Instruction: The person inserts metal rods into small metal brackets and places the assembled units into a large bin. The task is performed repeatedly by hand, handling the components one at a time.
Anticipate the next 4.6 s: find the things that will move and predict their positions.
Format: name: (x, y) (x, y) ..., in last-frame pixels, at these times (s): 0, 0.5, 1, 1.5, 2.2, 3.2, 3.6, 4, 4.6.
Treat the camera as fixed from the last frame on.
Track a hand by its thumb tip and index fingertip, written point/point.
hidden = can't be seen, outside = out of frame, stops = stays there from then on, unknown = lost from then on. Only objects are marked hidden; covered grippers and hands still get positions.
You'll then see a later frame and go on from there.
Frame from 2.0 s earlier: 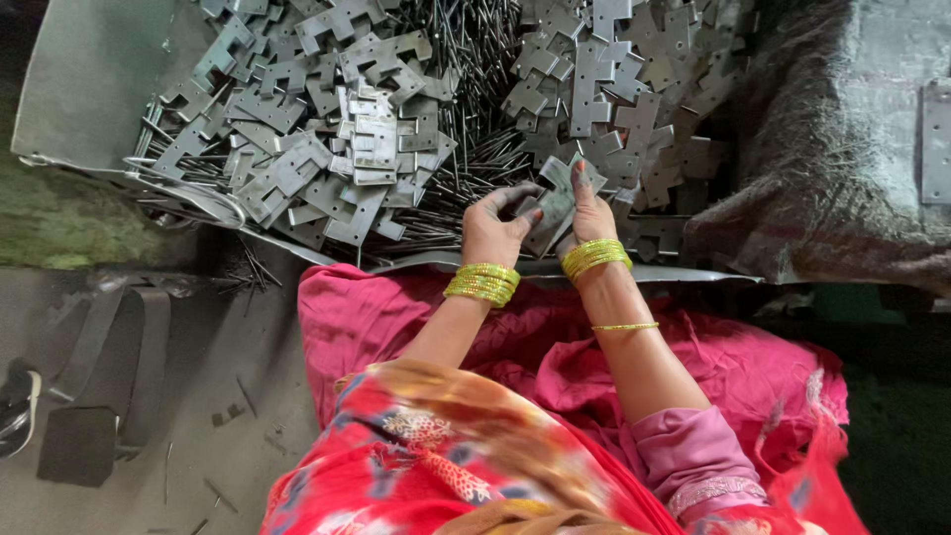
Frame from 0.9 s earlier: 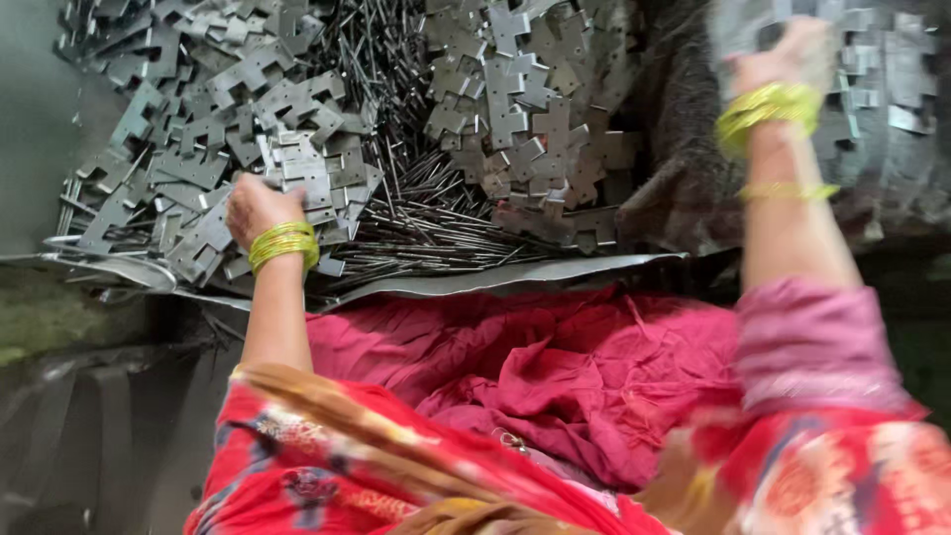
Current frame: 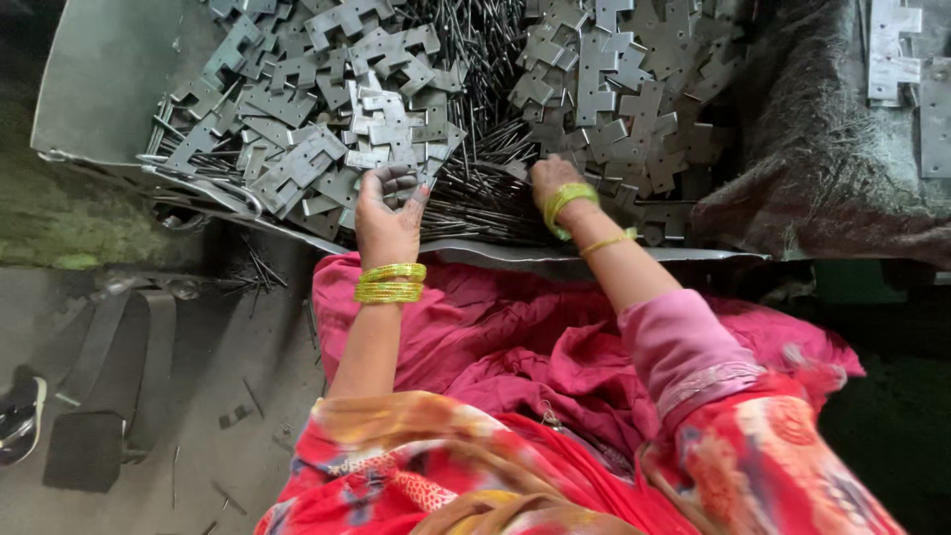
notched steel hinge leaf: (532, 166) (790, 137) (634, 169) (603, 172) (553, 208) (922, 71) stops
notched steel hinge leaf: hidden (618, 147) (518, 151) (584, 137) (553, 208) (930, 68) stops
notched steel hinge leaf: hidden hidden hidden hidden hidden (573, 170) (518, 162) (889, 34) (626, 201)
thin steel rod: hidden hidden hidden hidden hidden hidden hidden (768, 54) (601, 208)
notched steel hinge leaf: hidden hidden hidden hidden hidden hidden hidden (642, 133) (609, 112)
left hand: (428, 185)/(407, 169) (599, 190)/(604, 181) (489, 144)/(476, 134) (530, 147)/(548, 129) (533, 220)/(541, 198) (531, 216)/(531, 185) (427, 189)/(425, 180) (633, 153)/(633, 140) (582, 104)/(584, 94)
right hand: (543, 172)/(537, 170) (752, 124)/(745, 118) (602, 148)/(595, 145) (601, 142)/(582, 144) (573, 200)/(589, 159) (570, 139)/(556, 129) (528, 167)/(530, 168) (818, 70)/(840, 56) (616, 176)/(608, 170)

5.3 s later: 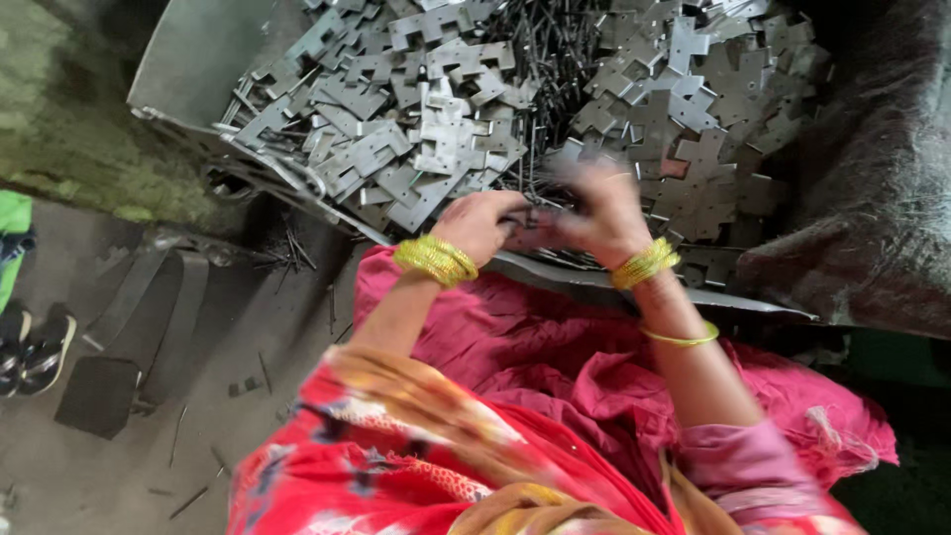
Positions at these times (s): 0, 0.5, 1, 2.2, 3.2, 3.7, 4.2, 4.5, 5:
notched steel hinge leaf: (535, 226) outside outside hidden hidden hidden hidden hidden hidden
notched steel hinge leaf: (535, 226) outside outside hidden hidden hidden hidden hidden hidden
notched steel hinge leaf: hidden (450, 113) (620, 159) (658, 210) (630, 179) (897, 107) outside stops
notched steel hinge leaf: hidden hidden hidden (597, 138) (630, 179) (897, 107) outside stops
notched steel hinge leaf: hidden hidden hidden hidden hidden (419, 117) (619, 204) (597, 154) (684, 200)
left hand: (518, 224)/(525, 208) (404, 123)/(395, 117) (519, 164)/(512, 147) (556, 157)/(559, 146) (574, 206)/(572, 204) (417, 185)/(387, 156) (600, 188)/(583, 139) (481, 155)/(460, 133) (586, 124)/(560, 103)
right hand: (558, 222)/(566, 189) outside (597, 138)/(591, 136) (631, 190)/(631, 181) (614, 165)/(637, 146) (864, 124)/(900, 118) (650, 170)/(631, 180) (599, 164)/(594, 166) (675, 186)/(673, 174)

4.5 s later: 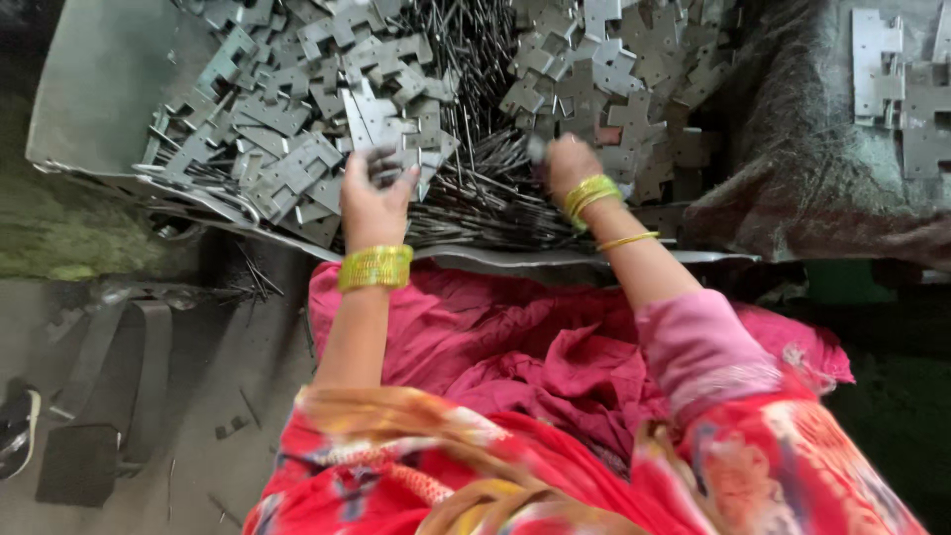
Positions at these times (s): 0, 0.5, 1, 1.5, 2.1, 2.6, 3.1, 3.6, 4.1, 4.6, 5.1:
notched steel hinge leaf: (541, 152) (625, 184) (600, 190) (535, 198) (833, 69) (889, 58) (889, 58) (889, 58) (889, 58) (889, 58) hidden
notched steel hinge leaf: hidden (522, 96) (556, 132) (535, 198) (833, 69) (892, 59) (892, 59) (892, 59) (892, 59) (892, 59) hidden
notched steel hinge leaf: hidden hidden hidden hidden (346, 120) (543, 188) (537, 159) (696, 4) (660, 190) (567, 186) (655, 132)
notched steel hinge leaf: hidden hidden hidden hidden hidden hidden hidden (614, 181) (575, 181) (573, 179) (656, 131)
left hand: (422, 168)/(397, 148) (529, 120)/(501, 102) (553, 139)/(545, 111) (533, 206)/(522, 193) (390, 173)/(331, 134) (521, 183)/(534, 157) (419, 152)/(409, 133) (586, 188)/(587, 188) (550, 181)/(550, 175) (556, 211)/(540, 188) (428, 174)/(415, 169)
right hand: (549, 158)/(545, 160) (621, 174)/(618, 162) (598, 154)/(582, 155) (563, 149)/(559, 142) (790, 90)/(835, 78) (535, 217)/(528, 171) (534, 174)/(533, 167) (657, 58)/(672, 36) (653, 163)/(649, 153) (572, 161)/(567, 150) (667, 159)/(670, 154)

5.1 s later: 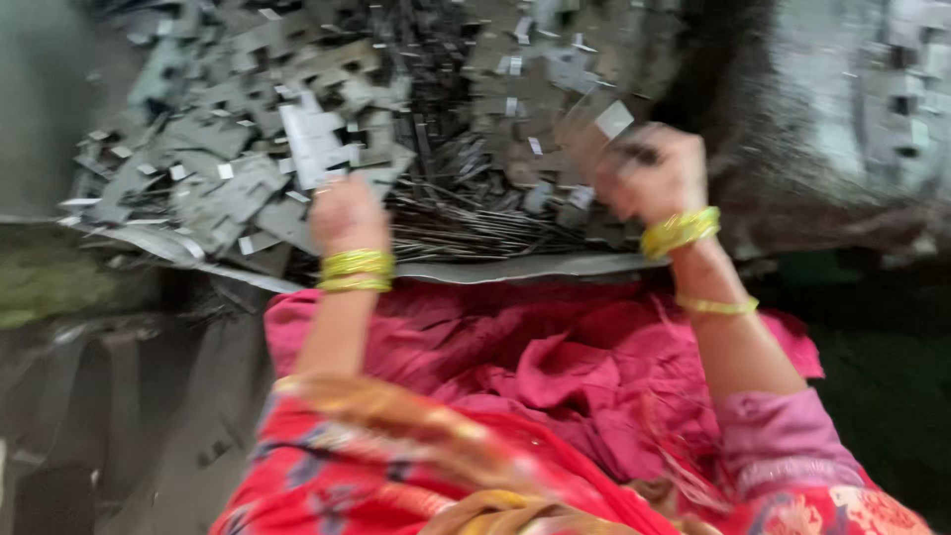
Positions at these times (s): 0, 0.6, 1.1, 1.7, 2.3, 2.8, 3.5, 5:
notched steel hinge leaf: (602, 134) (844, 72) (844, 72) (844, 72) (844, 72) hidden hidden hidden
notched steel hinge leaf: (602, 134) (849, 70) (849, 70) (849, 70) (849, 70) hidden hidden hidden
notched steel hinge leaf: hidden (348, 170) (439, 220) (567, 191) (636, 179) (544, 196) (525, 186) (841, 72)
notched steel hinge leaf: hidden hidden hidden (573, 144) (579, 129) (526, 155) (525, 186) (852, 51)
left hand: (389, 187)/(376, 182) (360, 190)/(353, 189) (434, 154)/(433, 139) (558, 144)/(542, 138) (537, 131)/(542, 120) (533, 164)/(510, 132) (507, 232)/(499, 211) (478, 185)/(478, 165)
right hand: (624, 156)/(627, 151) (491, 214)/(496, 167) (465, 191)/(441, 139) (579, 160)/(555, 166) (616, 155)/(610, 153) (584, 151)/(542, 155) (531, 170)/(547, 148) (500, 190)/(519, 146)

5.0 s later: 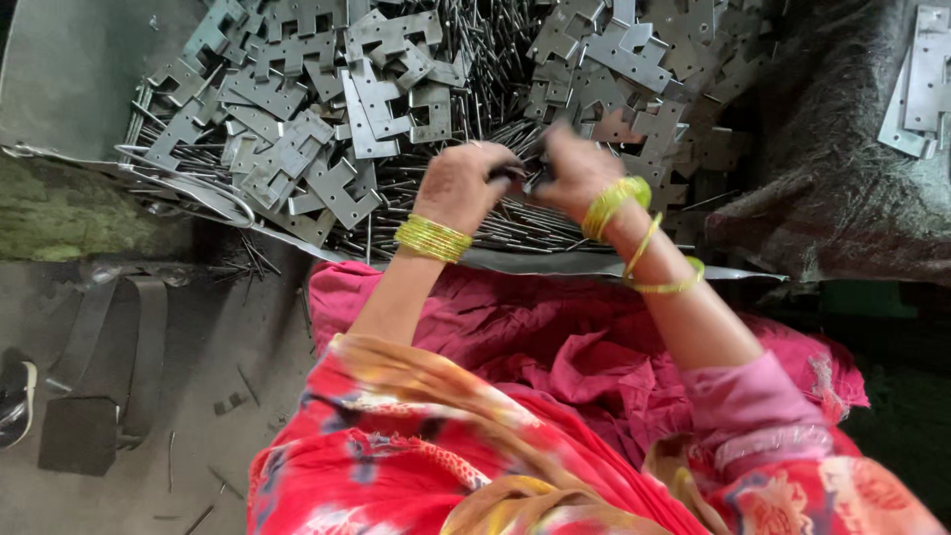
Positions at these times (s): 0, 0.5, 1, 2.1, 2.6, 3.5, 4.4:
notched steel hinge leaf: (528, 171) (518, 147) (696, 133) (491, 238) (934, 60) (944, 54) (944, 54)
notched steel hinge leaf: hidden hidden (583, 96) (491, 238) (934, 60) (944, 50) (944, 50)
notched steel hinge leaf: hidden hidden hidden hidden (453, 120) (472, 162) (593, 191)
left hand: (510, 181)/(512, 160) (423, 165)/(427, 166) (566, 128)/(561, 126) (483, 236)/(490, 222) (451, 152)/(444, 132) (425, 178)/(420, 172) (505, 120)/(495, 113)
right hand: (531, 188)/(554, 144) (505, 167)/(509, 155) (673, 129)/(661, 131) (524, 223)/(530, 191) (914, 69)/outside (506, 170)/(506, 172) (576, 180)/(572, 171)

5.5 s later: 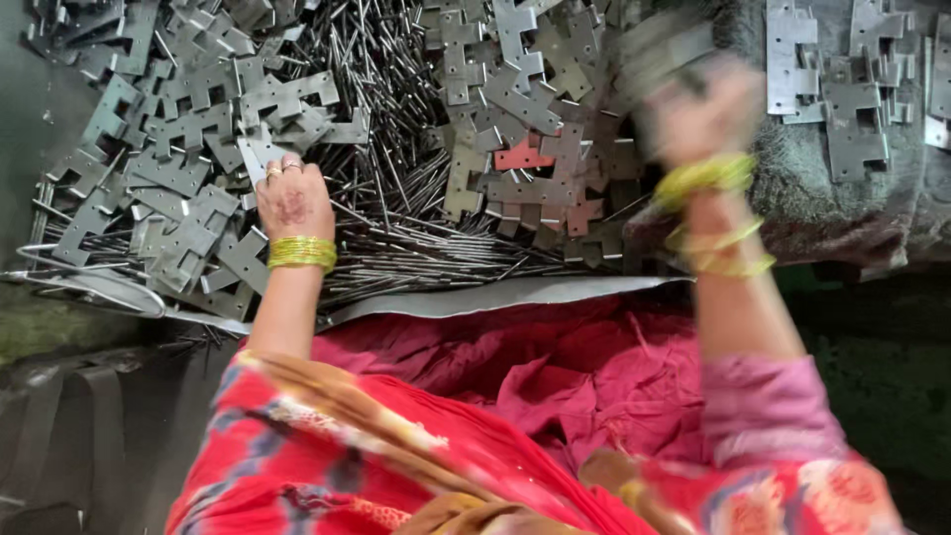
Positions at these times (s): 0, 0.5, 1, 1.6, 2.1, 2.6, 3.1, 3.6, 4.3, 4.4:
notched steel hinge leaf: (666, 59) (714, 53) (775, 44) (775, 44) (775, 44) hidden hidden hidden hidden hidden
notched steel hinge leaf: (666, 59) (715, 53) (778, 44) (778, 44) (778, 44) hidden hidden hidden hidden hidden
notched steel hinge leaf: (267, 163) (416, 183) (430, 183) (719, 76) (567, 224) (475, 222) (526, 190) (814, 47) stops
thin steel rod: hidden hidden hidden (680, 72) (548, 233) hidden hidden hidden hidden hidden
notched steel hinge leaf: hidden hidden hidden (563, 170) (532, 165) (481, 215) (526, 189) (817, 47) stops
notched steel hinge leaf: hidden (280, 179) (280, 179) (280, 179) (280, 179) (280, 179) (280, 179) (290, 162) (485, 188) (497, 183)
left hand: (310, 179)/(309, 178) (418, 164)/(415, 161) (305, 183)/(300, 178) (529, 177)/(534, 168) (496, 175)/(494, 177) (473, 246)/(445, 234) (408, 216)/(382, 177) (294, 180)/(298, 171) (378, 201)/(377, 192) (399, 185)/(394, 177)
right hand: (670, 86)/(691, 75) (594, 136)/(610, 79) (456, 178)/(450, 176) (670, 83)/(673, 80) (562, 204)/(551, 191) (472, 207)/(458, 203) (557, 196)/(557, 170) (675, 84)/outside (470, 181)/(467, 175) (474, 185)/(478, 189)

